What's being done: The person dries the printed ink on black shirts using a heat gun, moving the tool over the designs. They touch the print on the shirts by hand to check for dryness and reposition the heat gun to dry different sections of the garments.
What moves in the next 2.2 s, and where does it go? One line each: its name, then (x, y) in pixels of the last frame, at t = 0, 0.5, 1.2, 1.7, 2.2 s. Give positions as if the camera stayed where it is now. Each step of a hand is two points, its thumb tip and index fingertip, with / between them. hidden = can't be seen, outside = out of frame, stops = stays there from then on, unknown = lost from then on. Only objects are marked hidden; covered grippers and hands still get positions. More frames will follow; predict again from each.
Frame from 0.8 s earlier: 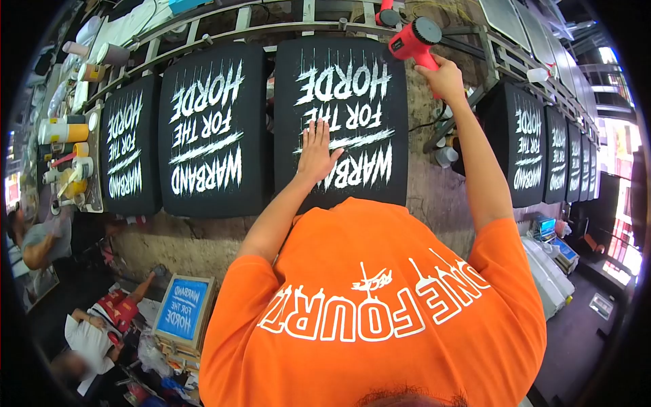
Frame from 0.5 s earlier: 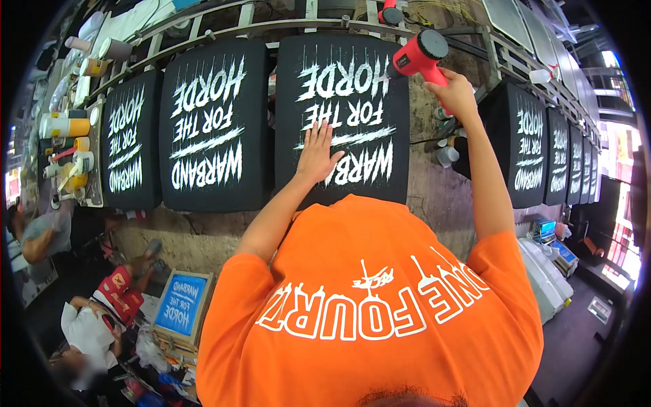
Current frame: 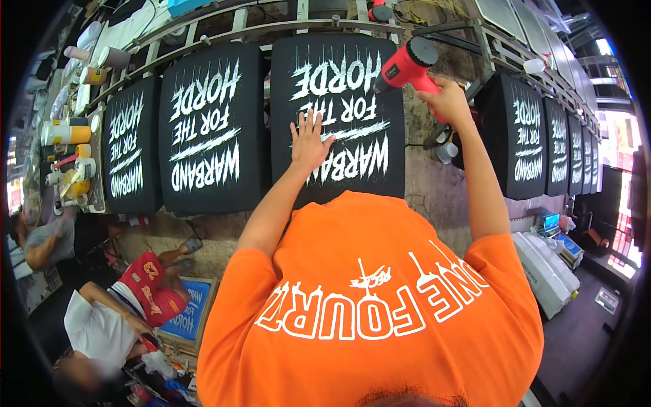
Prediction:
red heat gun: (409, 66) (400, 96) (366, 97) (341, 95) (310, 96)
right hand: (419, 90)/(427, 73) (414, 123)/(421, 100) (383, 126)/(388, 101) (359, 126)/(364, 100) (332, 124)/(332, 97)

